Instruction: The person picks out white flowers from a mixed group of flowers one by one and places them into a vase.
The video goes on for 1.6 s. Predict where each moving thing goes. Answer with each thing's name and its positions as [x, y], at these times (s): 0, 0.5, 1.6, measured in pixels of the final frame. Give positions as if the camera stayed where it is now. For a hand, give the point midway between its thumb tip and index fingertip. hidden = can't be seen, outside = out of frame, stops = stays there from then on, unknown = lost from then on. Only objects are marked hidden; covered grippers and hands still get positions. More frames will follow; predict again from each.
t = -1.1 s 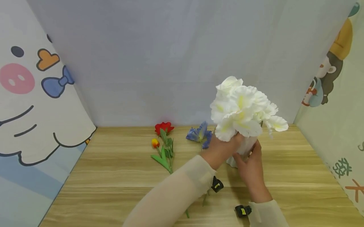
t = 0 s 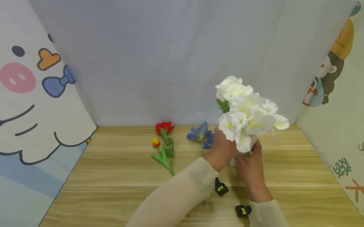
left hand: [241, 131] [239, 126] [216, 137]

